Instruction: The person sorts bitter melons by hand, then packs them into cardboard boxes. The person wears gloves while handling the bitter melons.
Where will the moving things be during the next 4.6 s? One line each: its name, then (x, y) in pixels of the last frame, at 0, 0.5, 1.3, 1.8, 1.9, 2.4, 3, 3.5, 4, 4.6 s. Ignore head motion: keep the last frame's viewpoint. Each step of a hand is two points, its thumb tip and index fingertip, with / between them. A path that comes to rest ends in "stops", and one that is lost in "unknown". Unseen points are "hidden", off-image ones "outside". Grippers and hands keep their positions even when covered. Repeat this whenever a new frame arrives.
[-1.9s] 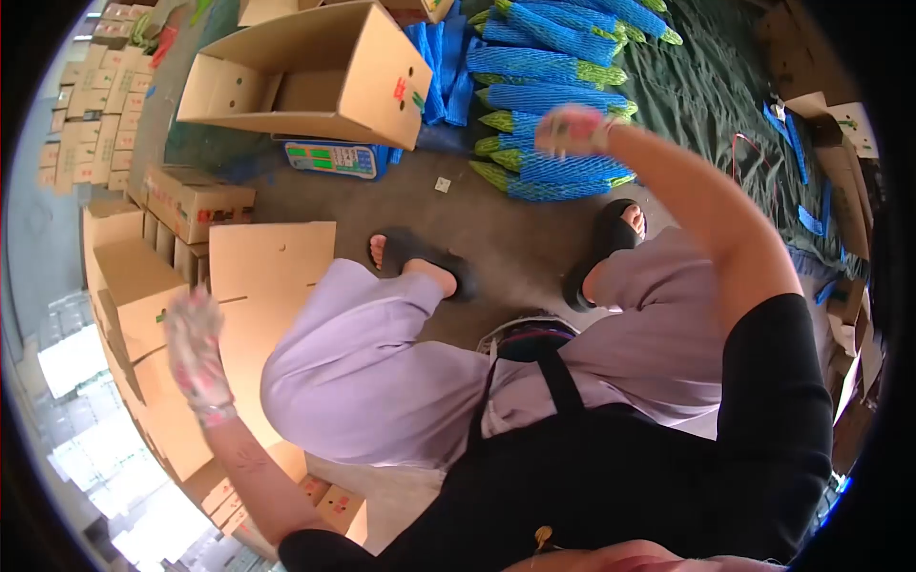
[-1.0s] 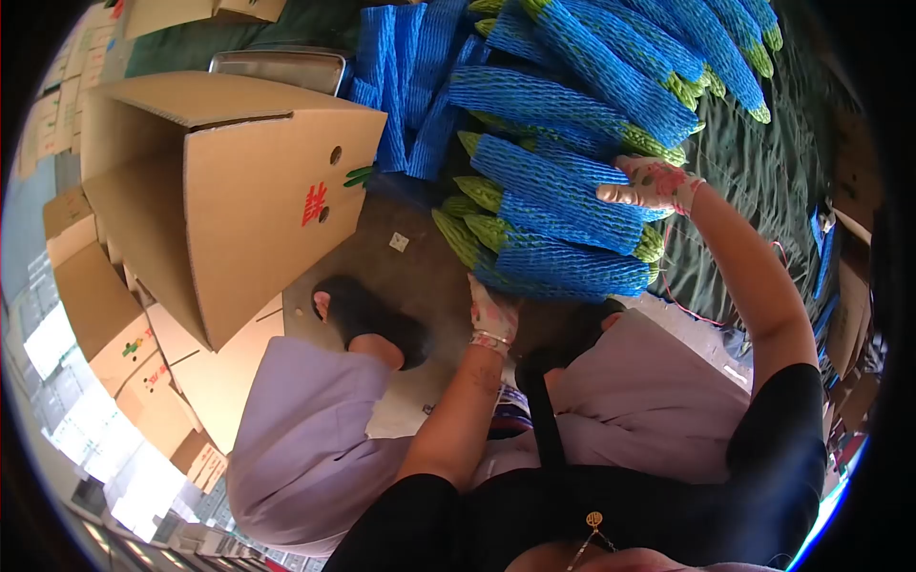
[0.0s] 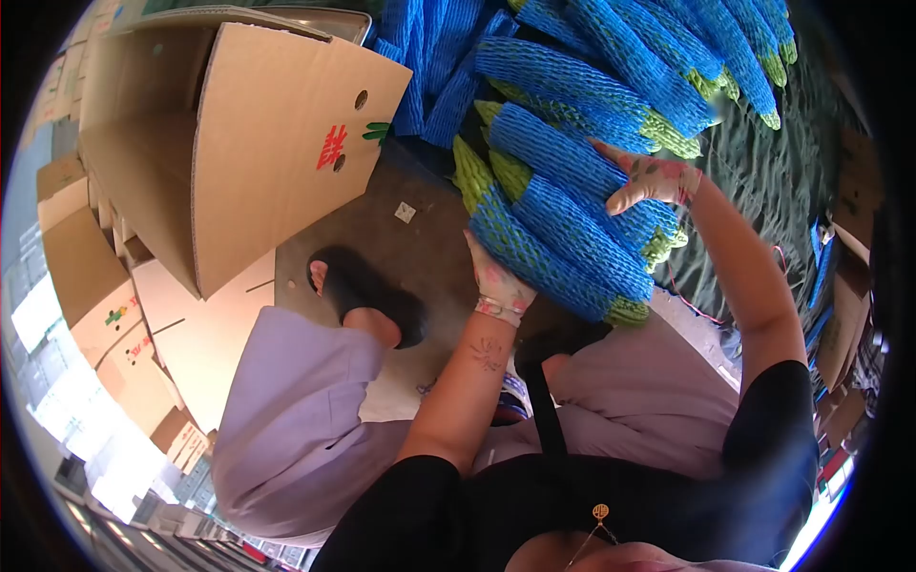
bunch of bitter melons in blue nets: (565, 214) (588, 222) (55, 438) (162, 276) (162, 272) (70, 330) (114, 297) (140, 315) hidden (227, 93)
left hand: (467, 221)/(511, 195) (469, 219)/(532, 188) unknown
right hand: (609, 221)/(589, 142) (643, 240)/(624, 165) unknown

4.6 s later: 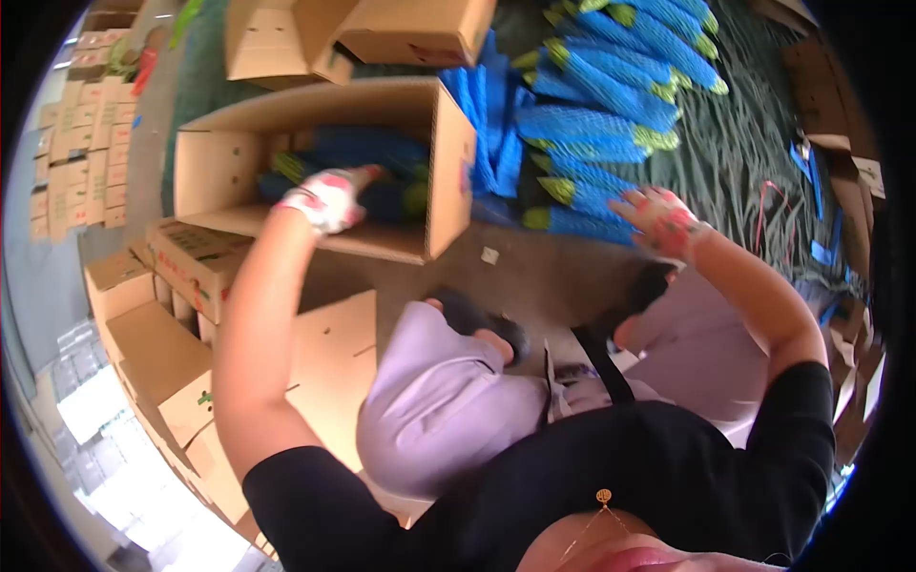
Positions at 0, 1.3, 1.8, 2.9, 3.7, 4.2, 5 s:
pair of bitter melons in blue nets: (590, 189) (613, 206) (669, 151) (355, 207) (338, 169) (334, 158) (334, 158)
left hand: (353, 213)/(370, 177) (610, 194)/(609, 197) (679, 298)/(673, 219) (329, 425)/(309, 309) (435, 356)/(458, 319) (459, 353)/(480, 330) (483, 337)/(495, 310)
right hand: (638, 238)/(614, 203) (622, 192)/(620, 182) (725, 178)/(700, 105) (344, 382)/(324, 245) (257, 142)/(259, 69) (603, 238)/(606, 201) (600, 193)/(600, 165)

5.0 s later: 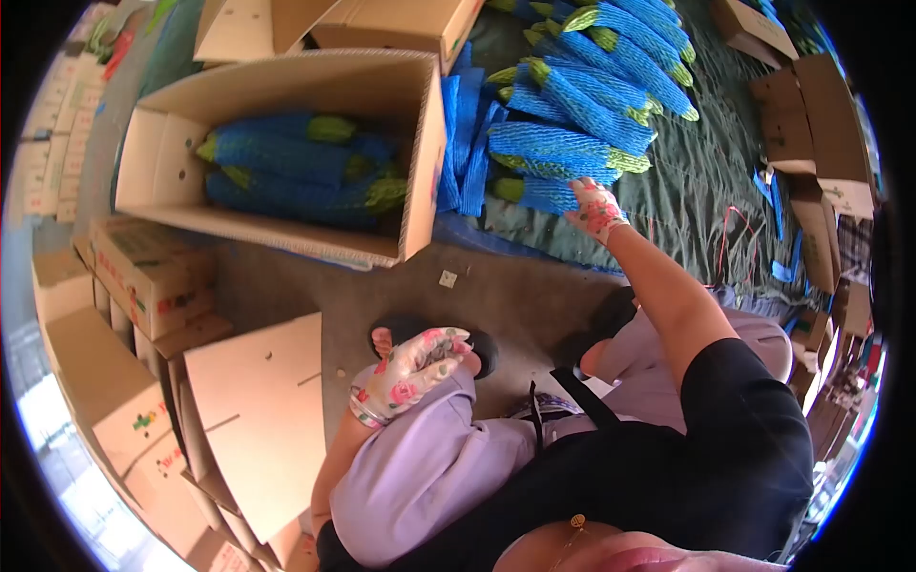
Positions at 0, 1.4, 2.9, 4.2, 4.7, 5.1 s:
bitter melon in blue net: hidden hidden hidden (581, 123) (565, 175) (565, 175)
left hand: (453, 369)/(465, 338) (384, 330)/(408, 313) (371, 325)/(384, 308) (392, 315)/(400, 302) (398, 321)/(403, 311) (396, 322)/(401, 314)
right hand: (569, 215)/(570, 187) (238, 169)/(232, 145) (287, 136)/(294, 129) (656, 199)/(649, 166) (629, 148)/(633, 143) (609, 138)/(612, 139)

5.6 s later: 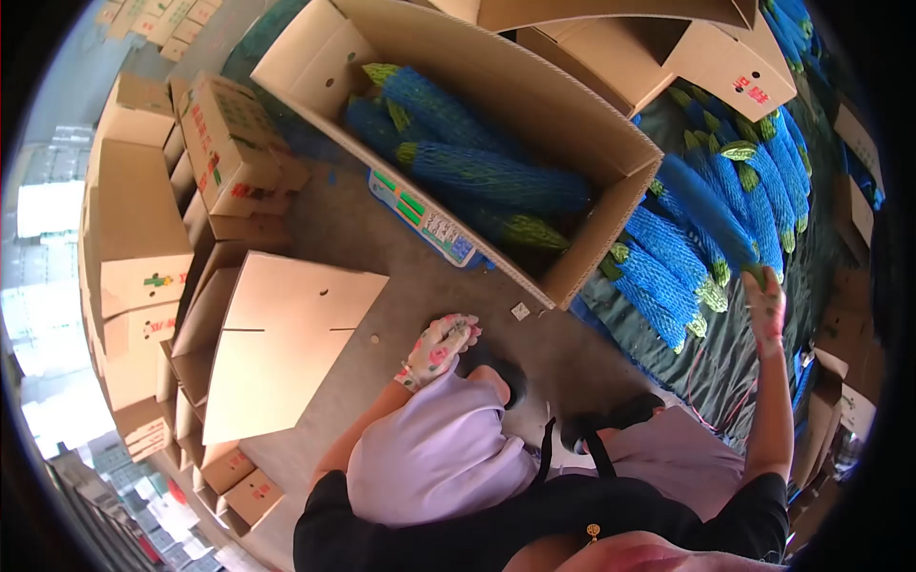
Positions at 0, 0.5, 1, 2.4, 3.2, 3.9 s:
open cardboard box: (458, 150) (458, 150) (458, 150) (310, 414) (267, 371) (267, 371)
flat cardboard sheet: (286, 340) (286, 340) (286, 340) (248, 363) (306, 168) (216, 147)
bitter melon in blue net: (711, 214) (416, 102) (316, 441) stops
left hand: (466, 329)/(475, 322) (457, 330)/(468, 321) (287, 130)/(279, 77) (325, 481)/(318, 483) (359, 449)/(360, 437) (311, 411)/(320, 397)
right hand: (746, 274)/(749, 276) (505, 149)/(499, 99) (641, 218)/(640, 204) (270, 362)/(255, 340) (575, 335)/(557, 237) (192, 148)/(219, 134)

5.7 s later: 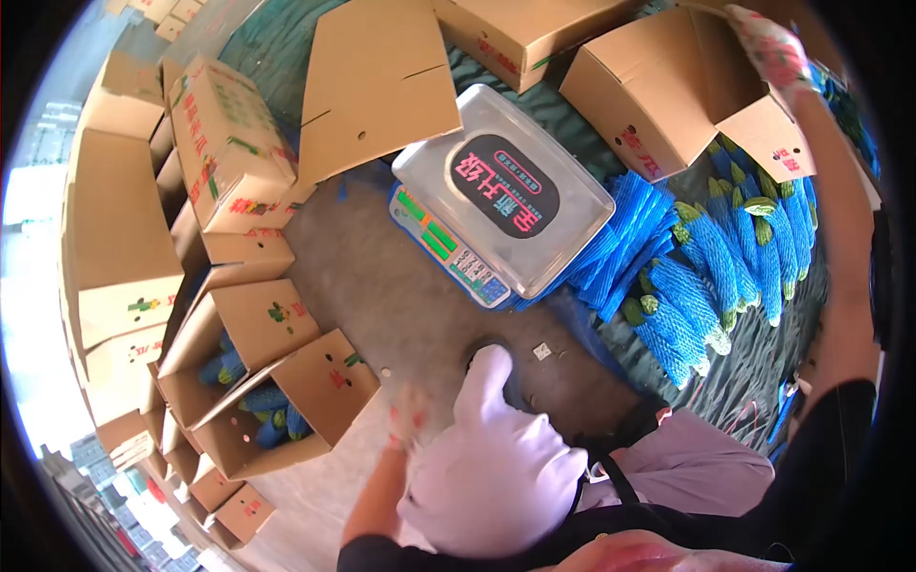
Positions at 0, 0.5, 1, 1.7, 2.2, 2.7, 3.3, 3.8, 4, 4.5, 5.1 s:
flat cardboard sheet: (375, 83) (369, 80) (464, 4) stops
open cardboard box: (787, 36) (733, 186) (556, 186) (528, 169) stops
bitter melon in blue net: (673, 329) (673, 329) (673, 329) (673, 329) (673, 329) (664, 337) (648, 350) (674, 356) (726, 380) (370, 547) (259, 447)
bunch of bitter melons in blue nets: hidden hidden hidden (688, 303) (688, 303) (682, 305) (664, 324) (700, 336) (752, 354) (508, 421) (384, 381)
left hand: (426, 389)/(427, 379) (358, 128)/(359, 133) (318, 185)/(325, 177) (475, 384)/(490, 361) (657, 367)/(642, 366) (656, 332)/(650, 329) (640, 336)/(644, 330) (685, 335)/(693, 325) (746, 416)/(742, 366) outside/(426, 542) (135, 418)/(213, 262)
right hand: (754, 34)/(741, 6) (812, 389)/(822, 362) (562, 261)/(561, 248) (733, 369)/(739, 348) (704, 287)/(699, 289) (698, 315)/(690, 289) (678, 332)/(678, 296) (729, 376)/(716, 319) (760, 414)/(761, 350) (784, 477)/(760, 374) (464, 157)/(484, 92)

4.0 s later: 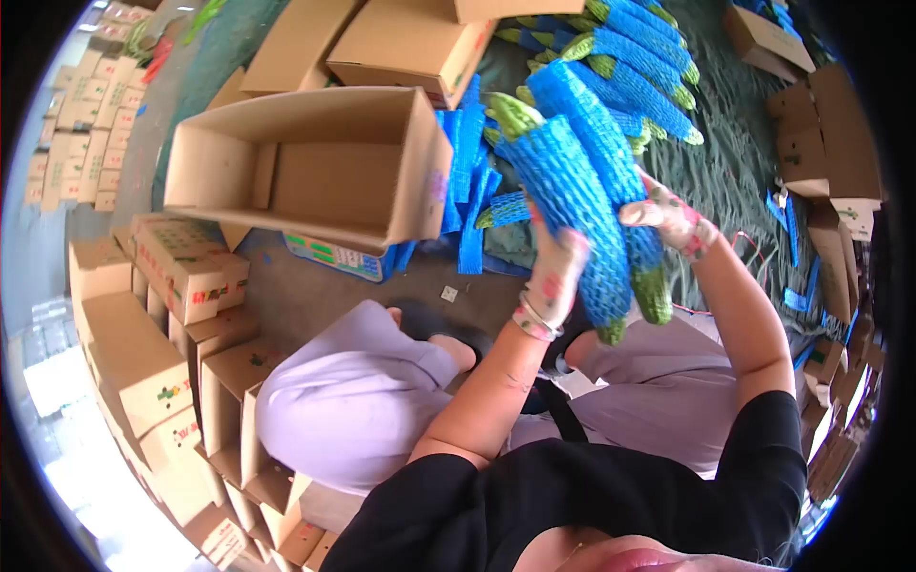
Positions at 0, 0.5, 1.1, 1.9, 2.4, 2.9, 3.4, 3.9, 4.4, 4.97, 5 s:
bitter melon in blue net: (572, 214) (196, 395) (189, 387) (183, 250) (204, 143) (327, 205) (327, 205) (327, 205) hidden hidden hidden
bunch of bitter melons in blue nets: (601, 172) (261, 318) (296, 358) (243, 213) (280, 128) (335, 181) stops
pair of bitter melons in blue nets: hidden hidden hidden hidden hidden (383, 175) (539, 201) (597, 159) (201, 183) (215, 185) (215, 185)
left hand: (564, 231)/(560, 189) (136, 421)/(158, 329) (129, 369)/(151, 302) (142, 332)/(140, 256) (165, 190)/(189, 162) (280, 233)/(266, 213) (269, 243)/(271, 199) (276, 242)/(269, 209) (272, 274)/(268, 246) (263, 280)/(260, 247) (260, 277)/(258, 247)
right hand: (621, 220)/(597, 159) (183, 247)/(187, 218) (277, 193)/(273, 146) (214, 366)/(129, 242) (194, 212)/(164, 142) (285, 139)/(283, 116) (567, 214)/(549, 182) (647, 203)/(628, 163) (235, 189)/(240, 165) (306, 115)/(307, 98) (319, 86)/(321, 76)

